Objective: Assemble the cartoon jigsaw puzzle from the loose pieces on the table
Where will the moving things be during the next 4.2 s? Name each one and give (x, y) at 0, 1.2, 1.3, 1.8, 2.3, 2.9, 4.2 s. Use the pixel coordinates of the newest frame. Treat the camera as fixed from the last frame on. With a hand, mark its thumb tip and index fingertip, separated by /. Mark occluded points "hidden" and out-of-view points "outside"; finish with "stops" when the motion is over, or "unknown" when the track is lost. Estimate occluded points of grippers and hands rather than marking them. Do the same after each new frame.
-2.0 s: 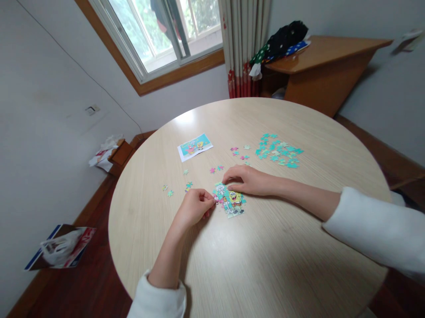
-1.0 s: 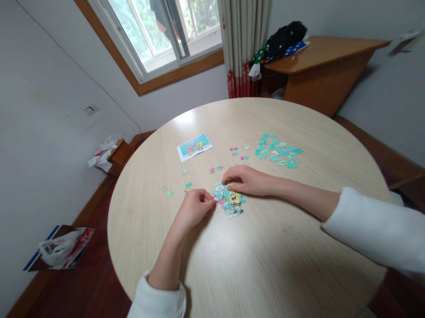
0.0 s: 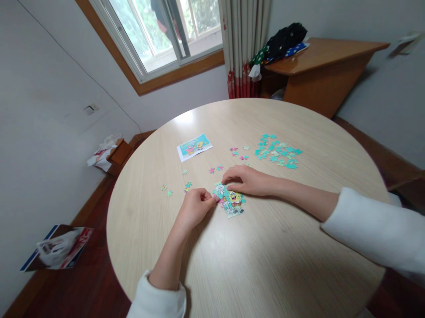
left hand: (217, 197)/(209, 205) (214, 188)/(208, 191) (215, 188)/(209, 192) (215, 191)/(212, 195) (216, 191)/(212, 195) (213, 187)/(209, 191) (213, 187)/(209, 191)

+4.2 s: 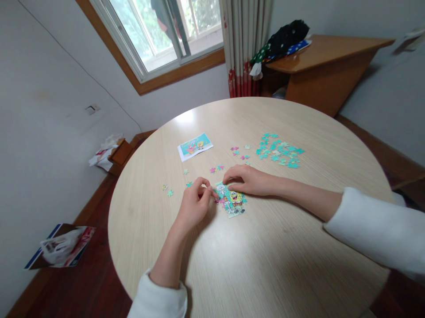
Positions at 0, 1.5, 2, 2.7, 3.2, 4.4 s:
right hand: (229, 187)/(224, 189) (230, 186)/(225, 189) (230, 186)/(224, 188) (228, 180)/(224, 182) (229, 179)/(224, 180) (229, 160)/(227, 158)

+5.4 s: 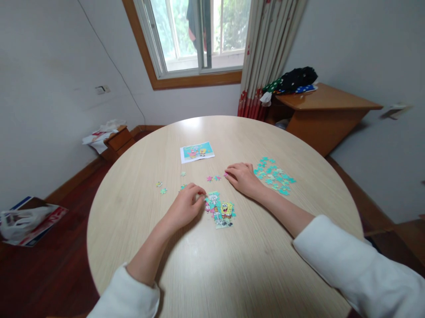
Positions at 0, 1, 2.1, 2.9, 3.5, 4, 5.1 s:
pink puzzle piece: (226, 176) (228, 178) (233, 175) (233, 176) (222, 186) (216, 193) (213, 197)
partly assembled cartoon puzzle: (220, 210) (220, 210) (224, 202) (223, 195) (220, 193) (214, 188) (213, 186)
left hand: (202, 197)/(207, 198) (210, 209)/(215, 207) (204, 204)/(217, 198) (205, 202)/(216, 194) (203, 201)/(212, 191) stops
right hand: (226, 175)/(224, 175) (227, 178)/(226, 179) (232, 178)/(234, 176) (233, 174)/(231, 174) (223, 187)/(221, 189) (221, 197)/(215, 196) (217, 201)/(212, 200)

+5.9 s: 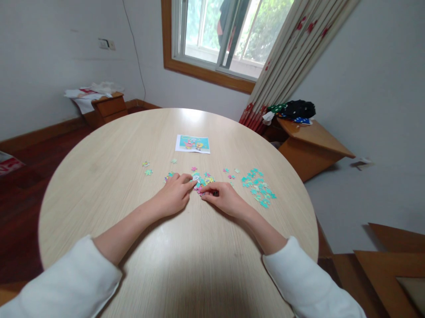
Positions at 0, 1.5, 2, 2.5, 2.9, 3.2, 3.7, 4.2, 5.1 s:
right hand: (201, 197)/(196, 195) (203, 197)/(199, 196) (203, 197)/(198, 197) (203, 198)/(199, 197) (203, 197)/(199, 197) (203, 194)/(198, 195) (204, 192)/(199, 193) (205, 189)/(200, 192) (207, 189)/(201, 191)

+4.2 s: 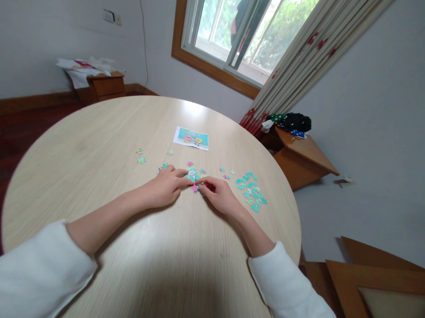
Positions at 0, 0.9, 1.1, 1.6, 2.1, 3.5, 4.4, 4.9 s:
right hand: (199, 186)/(193, 187) (200, 185)/(194, 186) (200, 186)/(195, 187) (200, 186)/(194, 187) (200, 186)/(194, 187) (200, 186)/(195, 187) (201, 183)/(196, 184) (205, 182)/(199, 182)

